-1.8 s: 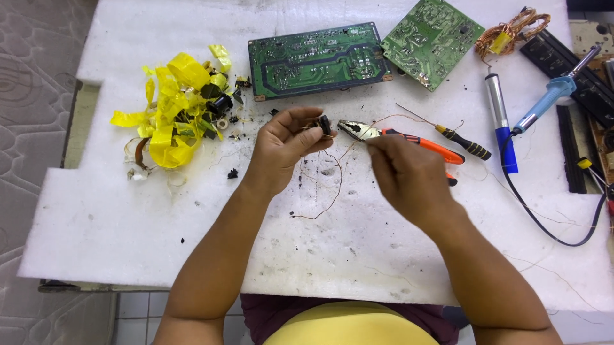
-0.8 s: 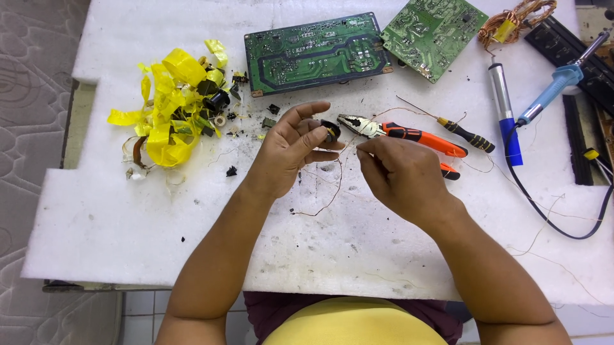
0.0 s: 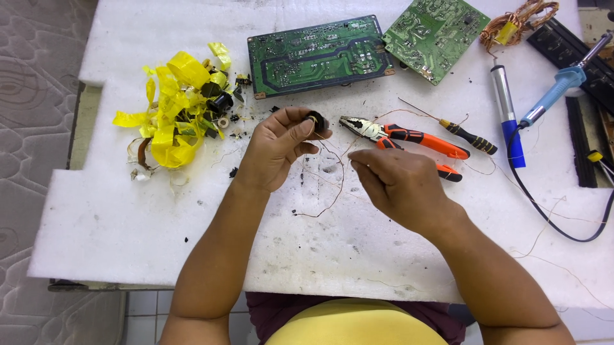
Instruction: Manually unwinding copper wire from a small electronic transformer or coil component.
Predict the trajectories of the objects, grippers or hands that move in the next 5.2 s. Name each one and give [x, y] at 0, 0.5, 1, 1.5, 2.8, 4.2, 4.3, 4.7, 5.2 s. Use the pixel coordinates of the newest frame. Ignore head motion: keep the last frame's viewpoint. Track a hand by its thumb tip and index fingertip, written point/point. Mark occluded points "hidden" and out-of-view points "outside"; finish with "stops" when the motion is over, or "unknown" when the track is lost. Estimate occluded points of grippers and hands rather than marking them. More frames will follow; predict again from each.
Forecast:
small black transformer bobbin: [317, 122] [316, 148] [307, 146] [281, 115] [338, 156] [339, 139] [348, 155] [305, 107] [337, 131]
long thin copper wire: [345, 153] [375, 139] [402, 123] [403, 128] [366, 136] [362, 148] [381, 130] [345, 171] [352, 149]
left hand: [310, 124]/[314, 114] [318, 158]/[319, 140] [307, 161]/[313, 136] [303, 124]/[295, 102] [340, 173]/[334, 144] [341, 149]/[343, 129] [348, 163]/[352, 144] [307, 120]/[296, 100] [340, 144]/[334, 121]
right hand: [360, 161]/[352, 158] [388, 145]/[382, 140] [417, 127]/[414, 122] [417, 132]/[414, 128] [381, 137]/[372, 136] [366, 150]/[363, 151] [387, 126]/[384, 128] [353, 169]/[345, 170] [359, 152]/[354, 147]

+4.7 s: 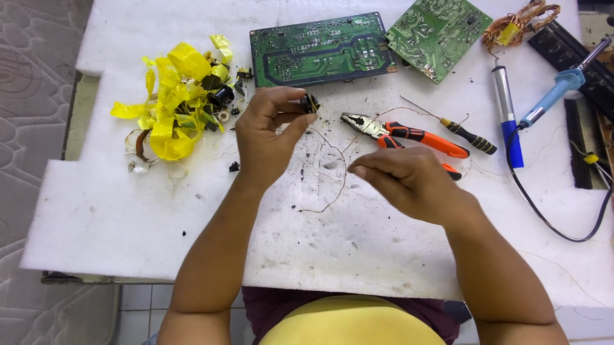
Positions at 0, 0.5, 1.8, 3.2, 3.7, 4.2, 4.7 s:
small black transformer bobbin: [309, 103] [340, 128] [335, 132] [357, 167] [328, 135] [292, 105] [335, 126]
long thin copper wire: [347, 168] [355, 146] [349, 145] [379, 138] [372, 161] [362, 162] [386, 197]
left hand: [311, 116]/[300, 95] [343, 141]/[338, 117] [344, 140]/[332, 114] [359, 174]/[362, 152] [328, 144]/[324, 126] [308, 123]/[283, 101] [342, 137]/[328, 117]
right hand: [356, 166]/[348, 167] [362, 150]/[356, 144] [351, 151]/[355, 147] [387, 136]/[381, 131] [388, 158]/[374, 157] [378, 162]/[366, 164] [367, 162]/[381, 106]

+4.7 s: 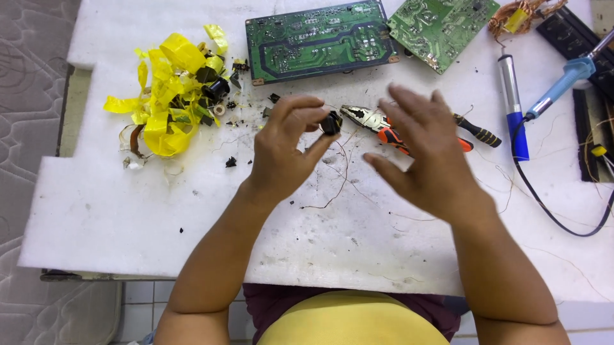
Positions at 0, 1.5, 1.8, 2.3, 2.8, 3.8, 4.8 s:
small black transformer bobbin: [331, 123] [321, 117] [351, 156] [183, 66] hidden hidden hidden
long thin copper wire: [384, 196] [377, 148] [408, 117] [429, 97] [398, 110] [385, 215] [347, 167]
left hand: [339, 134]/[324, 113] [325, 128]/[318, 106] [347, 157]/[358, 148] [198, 72]/[172, 61] [319, 143]/[337, 158] [203, 72]/[220, 60] [327, 134]/[341, 114]
right hand: [364, 159]/[379, 102] [395, 153]/[386, 144] [424, 116]/[417, 114] [444, 94]/[434, 96] [415, 119]/[409, 114] [501, 270]/[460, 244] [360, 169]/[357, 162]

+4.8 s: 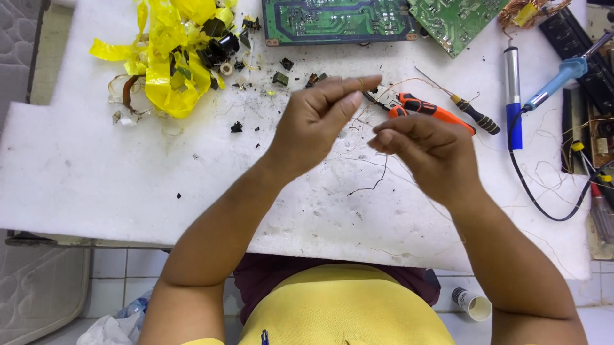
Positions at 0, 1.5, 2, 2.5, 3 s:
long thin copper wire: [371, 134] [391, 122] [387, 121] [387, 121] [372, 112]
left hand: [358, 97]/[374, 77] [388, 127]/[406, 109] [388, 119]/[400, 105] [383, 119]/[397, 108] [374, 109]/[378, 102]
right hand: [383, 137]/[379, 131] [397, 129]/[389, 124] [397, 132]/[393, 131] [395, 126]/[383, 129] [384, 113]/[376, 122]

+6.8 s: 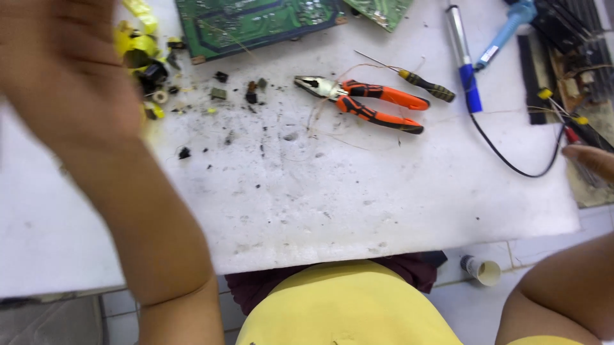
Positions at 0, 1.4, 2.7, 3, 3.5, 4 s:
long thin copper wire: [317, 103] [232, 16] [284, 51] outside [218, 4] [224, 40]
left hand: [39, 7]/[58, 32] [212, 3]/outside [275, 68]/[293, 51] [204, 6]/outside [182, 8]/outside [193, 13]/[233, 13]

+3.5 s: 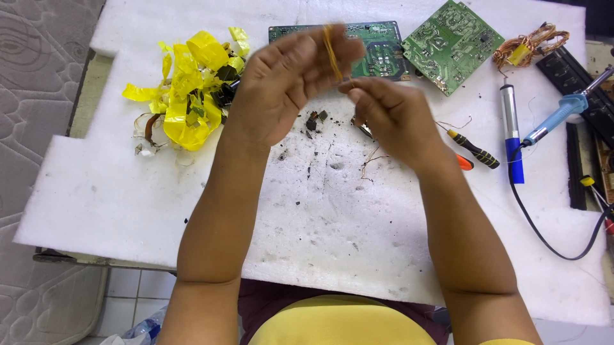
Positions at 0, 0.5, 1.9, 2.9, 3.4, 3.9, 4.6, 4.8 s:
long thin copper wire: [332, 54] [328, 80] [325, 46] [297, 70] [286, 79] [338, 76] [333, 71] [331, 69]
left hand: [315, 54]/[340, 36] [322, 59]/[348, 64] [301, 34]/[333, 19] [117, 21]/outside [277, 77]/[284, 78] [329, 74]/[346, 66] [290, 47]/[301, 12] [329, 80]/[335, 76]
right hand: [355, 98]/[349, 97] [365, 92]/[357, 84] [375, 102]/[369, 80] unknown

